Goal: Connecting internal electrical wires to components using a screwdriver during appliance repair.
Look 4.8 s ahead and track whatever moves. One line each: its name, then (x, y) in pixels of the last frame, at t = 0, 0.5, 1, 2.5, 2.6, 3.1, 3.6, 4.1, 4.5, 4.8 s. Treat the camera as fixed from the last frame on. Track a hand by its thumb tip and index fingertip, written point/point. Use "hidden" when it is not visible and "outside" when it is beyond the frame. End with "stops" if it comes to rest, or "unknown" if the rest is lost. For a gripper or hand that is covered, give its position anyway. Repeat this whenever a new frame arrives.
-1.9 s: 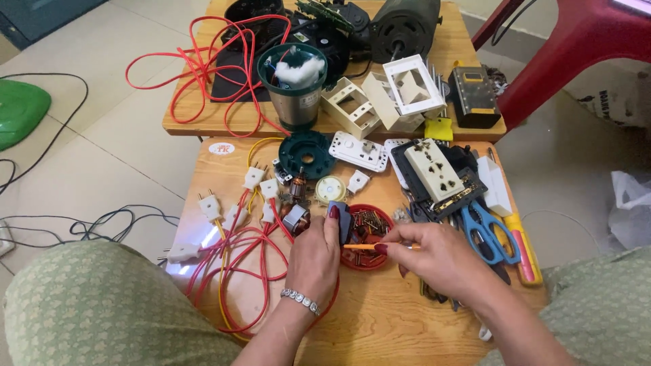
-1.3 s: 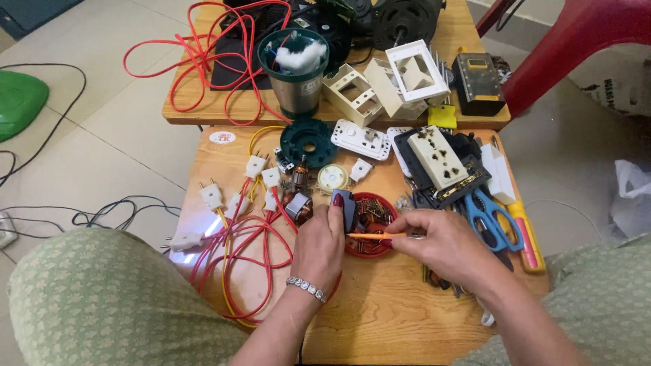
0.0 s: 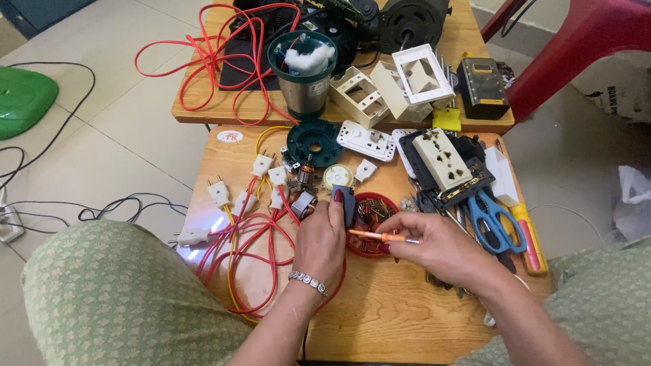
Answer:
orange screwdriver: (384, 237) (379, 240) (379, 228) (380, 235) (378, 238) (375, 239) (370, 236) (380, 240) (375, 239) (383, 223)
short blue wire: (305, 344) (311, 335) (317, 327) (307, 341) (307, 342) (309, 344) (303, 348) (314, 323) (321, 306) (327, 293)
left hand: (335, 195)/(337, 222) (340, 203)/(338, 229) (332, 189)/(341, 212) (336, 189)/(341, 215) (335, 192)/(337, 218) (339, 193)/(339, 213) (336, 187)/(337, 210) (335, 195)/(334, 215) (331, 194)/(332, 215) (326, 177)/(340, 197)
right hand: (393, 251)/(379, 239) (395, 247)/(379, 240) (397, 239)/(385, 229) (393, 243)/(378, 235) (393, 247)/(375, 240) (389, 244)/(374, 242) (380, 234)/(373, 234) (384, 248)/(371, 237) (385, 249)/(369, 239) (402, 232)/(384, 220)

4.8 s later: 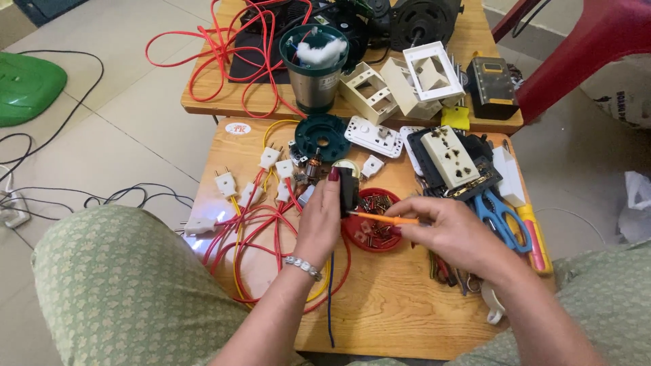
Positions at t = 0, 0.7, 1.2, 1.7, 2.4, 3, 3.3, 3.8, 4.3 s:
orange screwdriver: (389, 220) (383, 219) (439, 193) (400, 203) (435, 198) (436, 199) (423, 203) (417, 200) (441, 181)
black circuit breaker: (347, 192) (336, 179) (332, 186) (333, 185) (340, 192) stops
short blue wire: (331, 287) (380, 269) (353, 282) (334, 288) stops
left hand: (334, 172)/(346, 193) (312, 169)/(347, 168) (309, 173)/(345, 174) (314, 167)/(340, 181) (322, 174)/(351, 187) stops
right hand: (407, 229)/(389, 217) (356, 233)/(351, 254) (413, 207)/(411, 209) (408, 219)/(401, 196) (436, 218)/(438, 218) (433, 219)/(432, 201) (426, 216)/(426, 191) (418, 211)/(418, 199) (433, 206)/(430, 199)

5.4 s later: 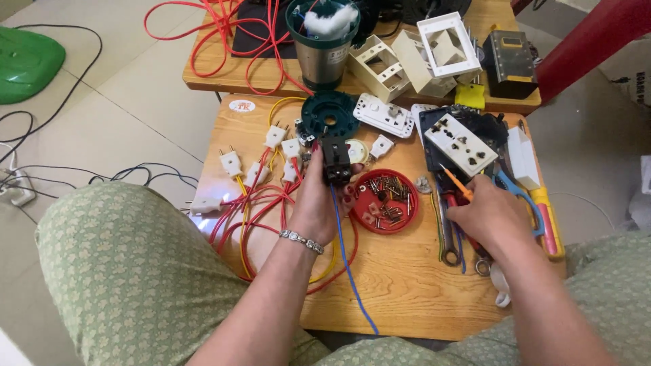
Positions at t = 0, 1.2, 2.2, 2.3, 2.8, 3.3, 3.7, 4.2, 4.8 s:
orange screwdriver: (460, 186) (466, 176) (422, 215) (422, 214) (410, 213) (428, 197) (438, 193) (451, 184) (400, 201)
black circuit breaker: (336, 162) (329, 167) (342, 165) (342, 165) (346, 165) (348, 167) (347, 166) (348, 163) (342, 161)
short blue wire: (346, 263) (339, 269) (354, 266) (355, 266) (352, 266) (356, 266) (357, 266) (375, 262) (372, 252)
short blue wire: (460, 247) (460, 247) (460, 247) (460, 247) (460, 247) (449, 235) (441, 227) (447, 217) (392, 225)
left hand: (320, 146)/(343, 154) (311, 157)/(339, 158) (325, 152)/(353, 155) (326, 152)/(354, 156) (330, 153)/(358, 158) (333, 153)/(359, 157) (331, 153)/(359, 157) (336, 152)/(357, 157) (322, 150)/(352, 151)
right hand: (445, 215)/(469, 199) (460, 201)/(464, 203) (433, 238)/(446, 239) (430, 238)/(444, 238) (417, 231)/(435, 221) (430, 216)/(446, 216) (439, 214)/(451, 213) (437, 214)/(441, 203) (396, 223)/(386, 222)

